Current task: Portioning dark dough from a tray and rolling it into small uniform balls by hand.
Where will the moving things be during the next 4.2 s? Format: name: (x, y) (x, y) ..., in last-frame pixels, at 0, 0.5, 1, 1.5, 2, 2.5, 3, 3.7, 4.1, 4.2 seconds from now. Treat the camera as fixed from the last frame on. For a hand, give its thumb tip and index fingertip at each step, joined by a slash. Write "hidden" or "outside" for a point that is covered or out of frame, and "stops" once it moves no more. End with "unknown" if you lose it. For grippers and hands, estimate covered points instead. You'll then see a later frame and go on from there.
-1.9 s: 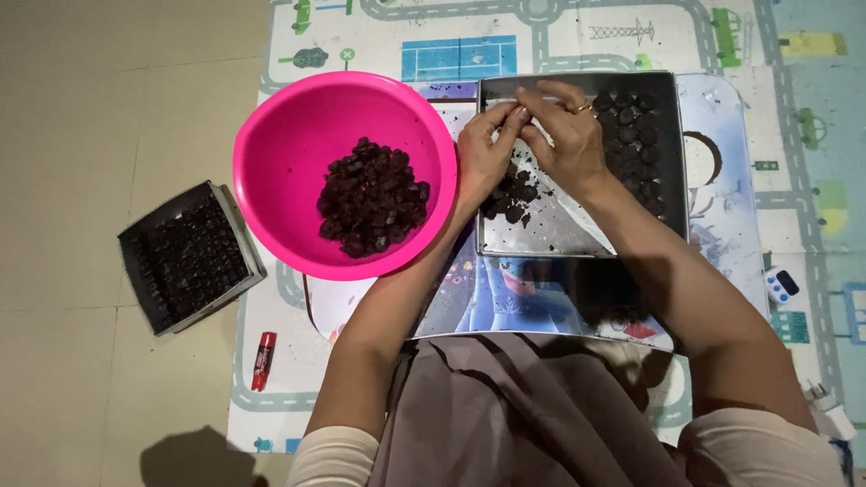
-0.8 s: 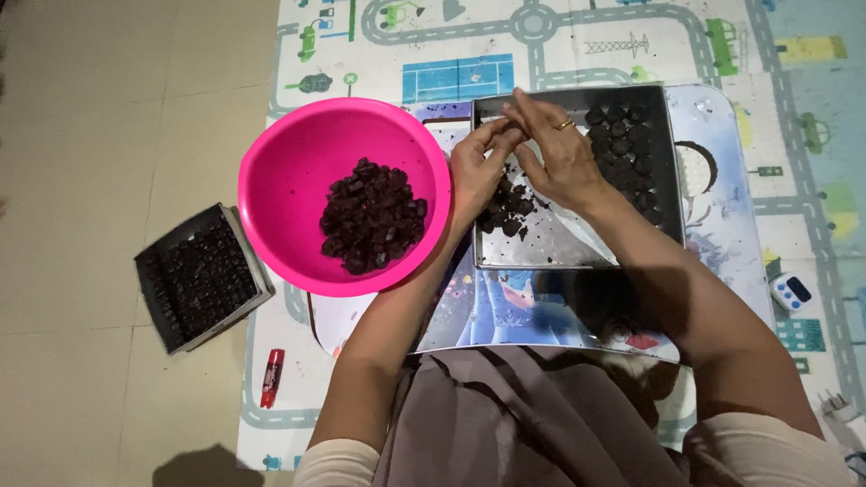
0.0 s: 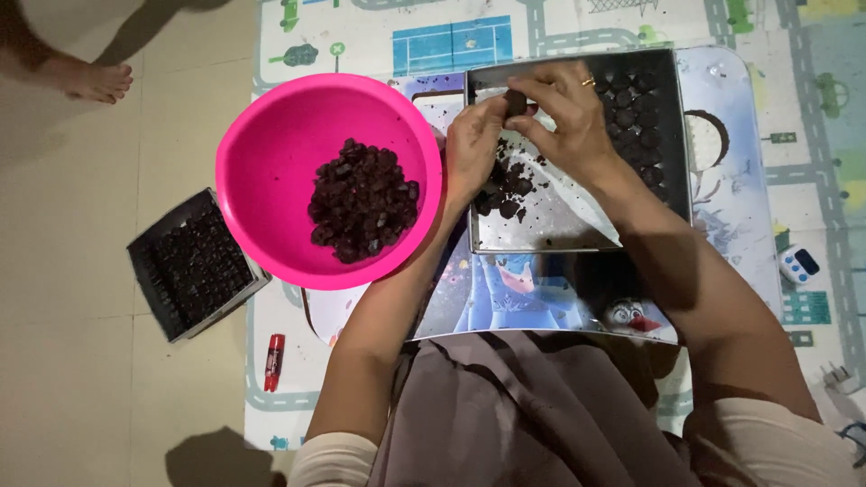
left hand: (494, 98)/(518, 110) (503, 105)/(514, 113) (506, 105)/(512, 89) (514, 112)/(511, 98) (501, 103)/(507, 89) (504, 106)/(508, 106) (507, 108)/(504, 101) (507, 109)/(507, 101) (500, 105)/(502, 99) (506, 107)/(509, 98)

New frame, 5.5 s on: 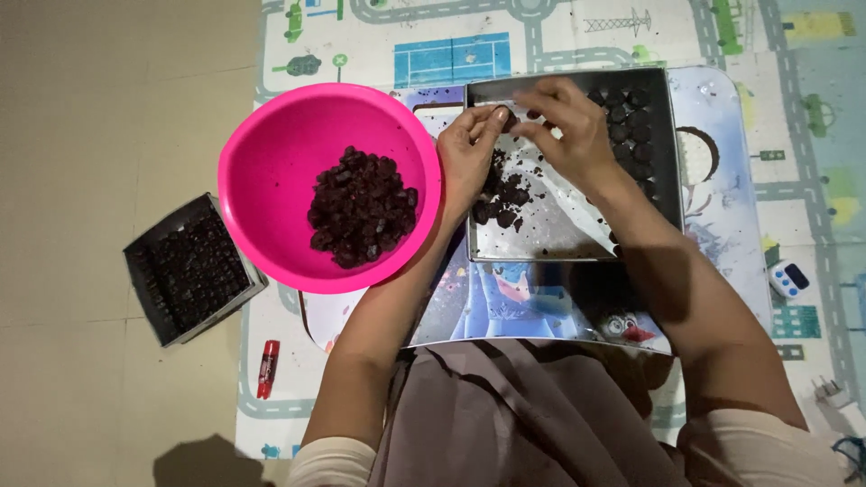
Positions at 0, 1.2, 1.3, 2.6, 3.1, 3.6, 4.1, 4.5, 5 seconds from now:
dark dough piece: (506, 119) (517, 119) (518, 121) (516, 118) (516, 117) (514, 119) (568, 177) (605, 218) (605, 208)
right hand: (512, 127)/(517, 93) (505, 128)/(518, 100) (507, 127)/(520, 100) (504, 131)/(520, 101) (503, 132)/(516, 94) (519, 116)/(522, 112) unknown

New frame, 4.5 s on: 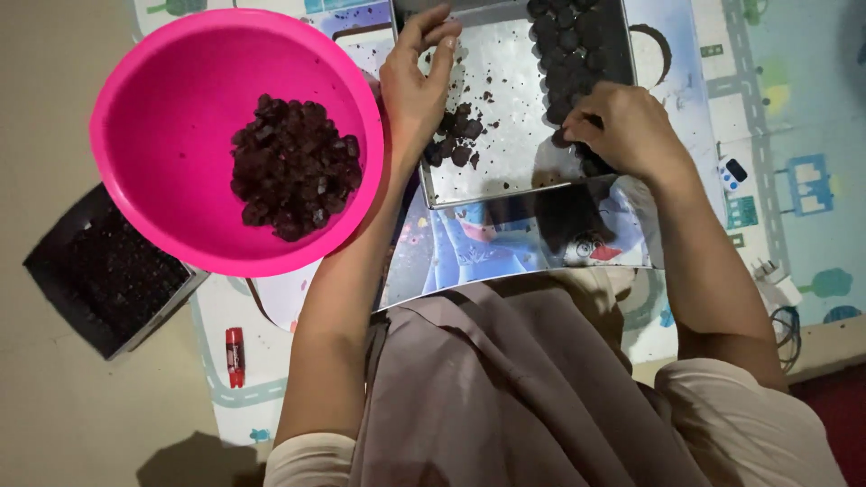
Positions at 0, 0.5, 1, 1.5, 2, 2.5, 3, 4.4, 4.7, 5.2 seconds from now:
dark dough piece: hidden hidden hidden hidden (454, 24) (460, 30) (453, 37) (466, 40) (457, 43) (469, 14)
left hand: (445, 41)/(444, 7) (425, 34)/(426, 4) (426, 36)/(427, 9) (422, 36)/(436, 20) (431, 27)/(435, 1) (455, 38)/(456, 19) (427, 47)/(441, 28) (431, 45)/(443, 23) (427, 46)/(439, 19) (444, 37)/(450, 14)
right hand: (568, 130)/(566, 130) (569, 117)/(574, 113) (459, 133)/(468, 112) (431, 167)/(440, 141) (459, 29)/(450, 14) (464, 30)/(463, 22) (465, 34)/(457, 15) (481, 9)/(465, 38) (458, 46)/(447, 35) (476, 19)/outside

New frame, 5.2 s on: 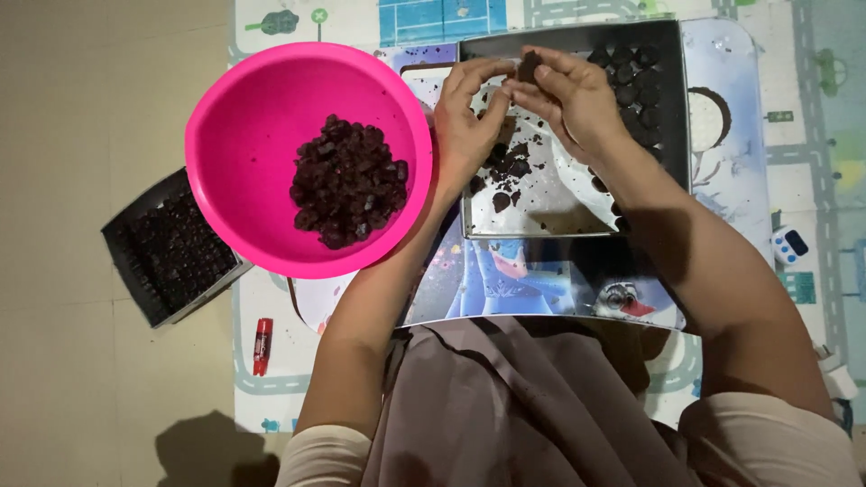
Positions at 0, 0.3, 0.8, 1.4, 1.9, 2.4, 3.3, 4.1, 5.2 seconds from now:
dark dough piece: (529, 66) (520, 69) (510, 91) (516, 96) (513, 100) (519, 87) (512, 89) (516, 84) (510, 77)
left hand: (502, 86)/(510, 67) (513, 89)/(511, 68) (493, 79)/(505, 67) (483, 81)/(496, 62) (484, 83)/(497, 66) (486, 88)/(499, 68) (523, 100)/(521, 63) (514, 98)/(516, 58) (513, 89)/(514, 54)
right hand: (535, 72)/(525, 51) (529, 73)/(526, 66) (513, 102)/(502, 85) (519, 92)/(524, 81) (510, 103)/(512, 94) (514, 90)/(514, 86) (513, 86)/(508, 85) (518, 83)/(516, 82) (528, 67)/(511, 79)

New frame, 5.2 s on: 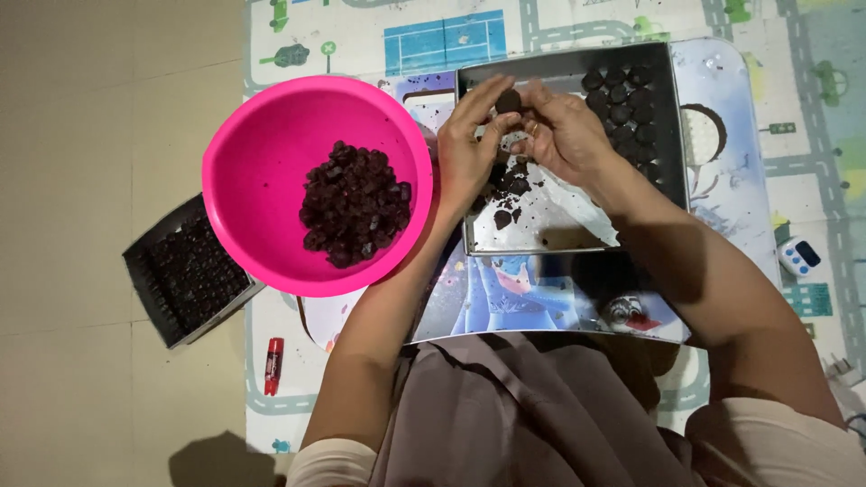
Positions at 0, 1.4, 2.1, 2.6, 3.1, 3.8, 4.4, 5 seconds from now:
dark dough piece: (507, 101) (515, 110) (517, 107) (528, 98) (564, 147) (608, 206) hidden hidden
left hand: (510, 113)/(510, 80) (512, 119)/(516, 88) (522, 120)/(518, 90) (522, 120)/(514, 81) (503, 109)/(505, 86) (487, 109)/(501, 92) (477, 107)/(491, 86) (482, 115)/(495, 91)

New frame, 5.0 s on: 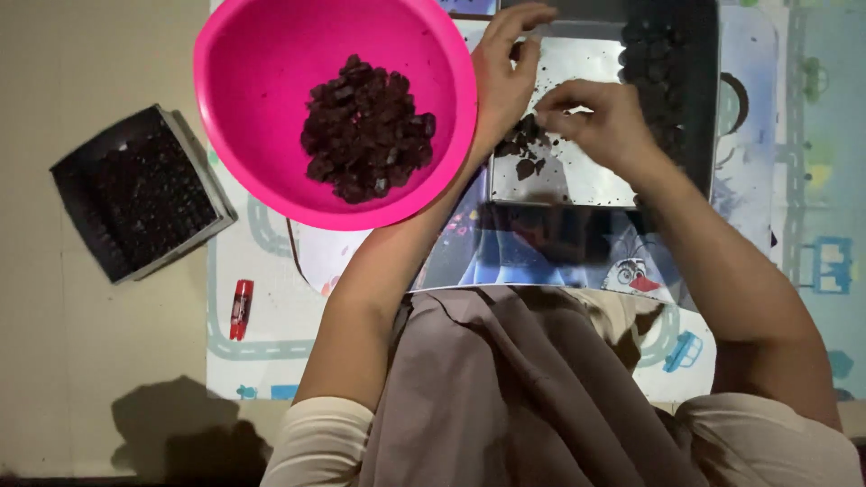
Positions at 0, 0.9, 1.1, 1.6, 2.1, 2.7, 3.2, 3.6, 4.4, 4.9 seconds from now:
dark dough piece: hidden hidden hidden hidden (554, 81) (546, 74) (559, 44) (572, 49) (558, 52) (568, 62)
left hand: (527, 43)/(552, 14) (531, 32)/(551, 14) (531, 33)/(554, 12) (535, 38)/(559, 14) (538, 37)/(561, 14) (538, 36)/(559, 16) (534, 35)/(557, 13) (540, 38)/(560, 19) (608, 184)/(622, 171) (499, 335)/(498, 333)
right hand: (540, 115)/(539, 108) (534, 125)/(528, 104) (524, 156)/(531, 139) (537, 120)/(538, 115) (532, 98)/(527, 88) (550, 59)/(545, 51) (573, 42)/(557, 20) (570, 41)/(564, 32) (563, 35)/(554, 29) (564, 46)/(557, 35)

